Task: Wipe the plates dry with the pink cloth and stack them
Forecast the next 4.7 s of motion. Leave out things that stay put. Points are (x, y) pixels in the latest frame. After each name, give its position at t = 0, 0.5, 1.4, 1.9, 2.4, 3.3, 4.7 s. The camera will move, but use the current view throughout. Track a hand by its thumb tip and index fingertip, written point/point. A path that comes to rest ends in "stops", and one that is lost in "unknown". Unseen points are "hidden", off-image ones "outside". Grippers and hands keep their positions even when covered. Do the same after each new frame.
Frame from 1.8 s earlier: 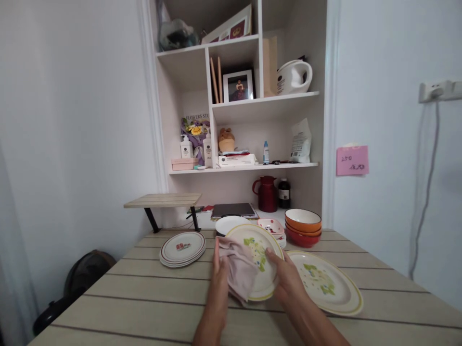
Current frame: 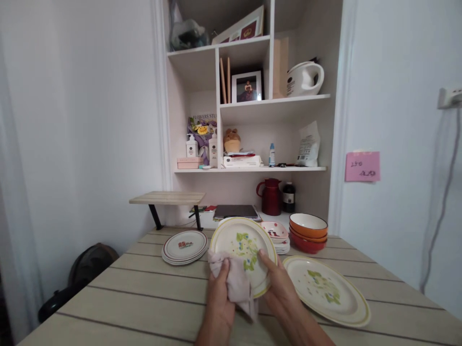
yellow-rimmed plate with green floral pattern: (243, 258) (250, 277) (247, 261) (241, 257) (240, 256) (250, 276) (262, 288)
left hand: (229, 257)/(226, 251) (229, 256)/(224, 248) (235, 260)/(241, 255) (231, 259)/(225, 250) (231, 259)/(223, 249) (234, 266)/(230, 254) (244, 271)/(243, 264)
right hand: (257, 251)/(259, 240) (262, 252)/(259, 236) (263, 253)/(272, 245) (256, 252)/(259, 243) (252, 256)/(254, 243) (262, 253)/(257, 244) (272, 252)/(266, 233)

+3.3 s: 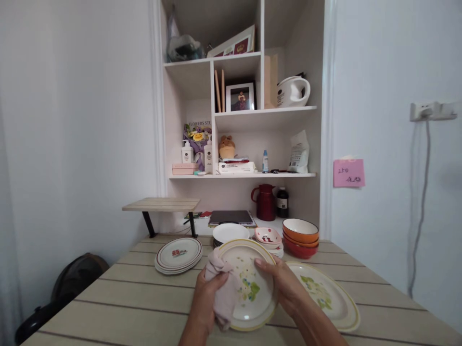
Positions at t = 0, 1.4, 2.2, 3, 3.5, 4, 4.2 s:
yellow-rimmed plate with green floral pattern: (244, 284) (255, 295) (250, 298) (232, 268) (242, 282) (235, 265) (235, 271)
pink cloth: (223, 289) (226, 296) (223, 294) (215, 282) (220, 287) (225, 286) (217, 286)
left hand: (228, 274)/(224, 261) (237, 278)/(237, 272) (231, 271)/(235, 270) (220, 263)/(218, 257) (224, 266)/(223, 259) (224, 265)/(227, 259) (223, 265)/(219, 258)
right hand: (256, 260)/(251, 250) (265, 258)/(259, 240) (257, 270)/(251, 247) (252, 256)/(253, 243) (255, 257)/(253, 243) (249, 260)/(249, 251) (251, 256)/(254, 242)

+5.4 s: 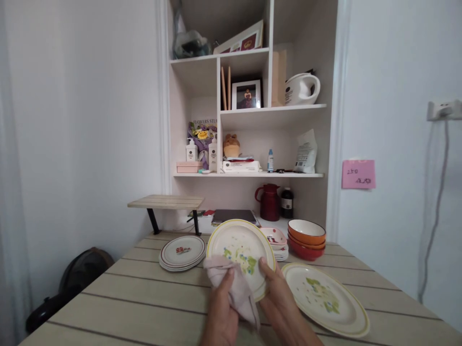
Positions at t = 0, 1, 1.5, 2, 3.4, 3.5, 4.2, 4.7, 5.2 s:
yellow-rimmed plate with green floral pattern: (241, 261) (245, 278) (240, 262) (247, 281) (238, 263) (242, 270) (245, 272) (239, 268) (243, 279)
pink cloth: (235, 286) (224, 284) (231, 286) (226, 291) (224, 286) (226, 289) (228, 286) (222, 287) (223, 287)
left hand: (234, 268)/(235, 261) (228, 263)/(226, 257) (233, 269)/(229, 260) (235, 277)/(233, 262) (231, 266)/(227, 257) (232, 267)/(226, 255) (230, 265)/(232, 261) (229, 266)/(224, 258) (228, 266)/(227, 259)

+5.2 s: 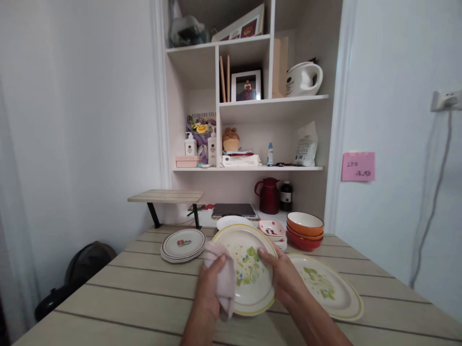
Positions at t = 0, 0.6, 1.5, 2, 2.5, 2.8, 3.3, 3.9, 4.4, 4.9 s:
yellow-rimmed plate with green floral pattern: (242, 269) (237, 254) (240, 261) (235, 260) (247, 276) (245, 277) (242, 257) (244, 270) (247, 274) (242, 256)
pink cloth: (222, 277) (229, 278) (225, 274) (220, 276) (225, 280) (225, 278) (233, 277) (222, 277) (226, 275) (233, 276)
left hand: (228, 257)/(226, 250) (231, 258)/(227, 253) (228, 255)/(228, 250) (226, 258)/(221, 248) (232, 262)/(231, 253) (230, 258)/(229, 254) (233, 260)/(234, 255) (231, 258)/(228, 250) (231, 257)/(231, 253) (233, 260)/(235, 253)
right hand: (257, 248)/(257, 237) (252, 248)/(251, 240) (259, 247)/(268, 238) (256, 247)/(256, 236) (261, 253)/(255, 239) (259, 254)/(258, 241) (255, 253)/(262, 243) (263, 245)/(264, 230) (260, 251)/(261, 237) (255, 253)/(262, 242)

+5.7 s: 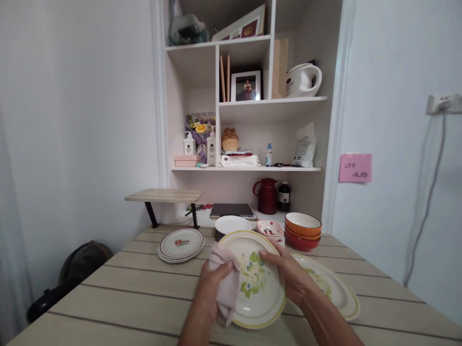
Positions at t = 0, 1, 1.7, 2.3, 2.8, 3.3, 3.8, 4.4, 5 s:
yellow-rimmed plate with green floral pattern: (249, 279) (237, 261) (240, 271) (242, 255) (240, 264) (243, 274) (243, 256) (243, 271) (241, 270)
pink cloth: (226, 282) (220, 273) (221, 276) (234, 279) (222, 275) (220, 275) (234, 278) (220, 278) (219, 273)
left hand: (233, 263)/(231, 254) (225, 256)/(221, 249) (226, 256)/(226, 251) (237, 262)/(238, 255) (229, 261)/(223, 250) (226, 256)/(227, 251) (237, 263)/(237, 256) (231, 263)/(228, 251) (225, 259)/(226, 255)
right hand: (261, 252)/(258, 234) (253, 248)/(251, 239) (254, 252)/(255, 241) (254, 253)/(259, 244) (263, 245)/(262, 230) (259, 247)/(255, 238) (259, 250)/(266, 242) (262, 244)/(262, 230) (255, 252)/(259, 241)

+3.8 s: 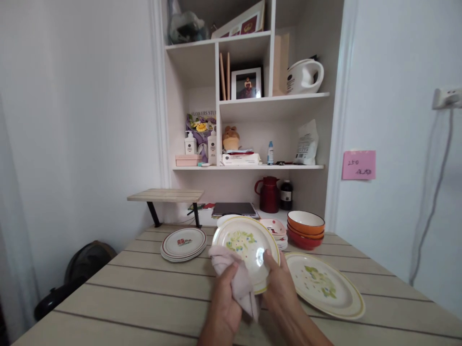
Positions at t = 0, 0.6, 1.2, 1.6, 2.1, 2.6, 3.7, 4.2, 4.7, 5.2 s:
yellow-rimmed plate with green floral pattern: (245, 255) (246, 269) (243, 269) (238, 256) (240, 267) (241, 272) (237, 260) (255, 282) (248, 265) (236, 254)
pink cloth: (237, 277) (223, 276) (221, 272) (231, 278) (219, 272) (218, 273) (227, 277) (230, 281) (227, 272) (225, 273)
left hand: (239, 262)/(239, 254) (234, 261)/(230, 250) (227, 257)/(228, 254) (231, 261)/(230, 254) (229, 258)/(223, 246) (228, 259)/(227, 252) (229, 258)/(229, 254) (237, 267)/(234, 254) (229, 256)/(231, 250) (227, 258)/(226, 252)
right hand: (262, 249)/(268, 240) (265, 243)/(265, 228) (257, 250)/(262, 239) (252, 254)/(250, 246) (262, 245)/(258, 231) (256, 249)/(255, 239) (252, 253)/(248, 245) (269, 250)/(264, 230) (264, 246)/(267, 235) (252, 252)/(255, 239)

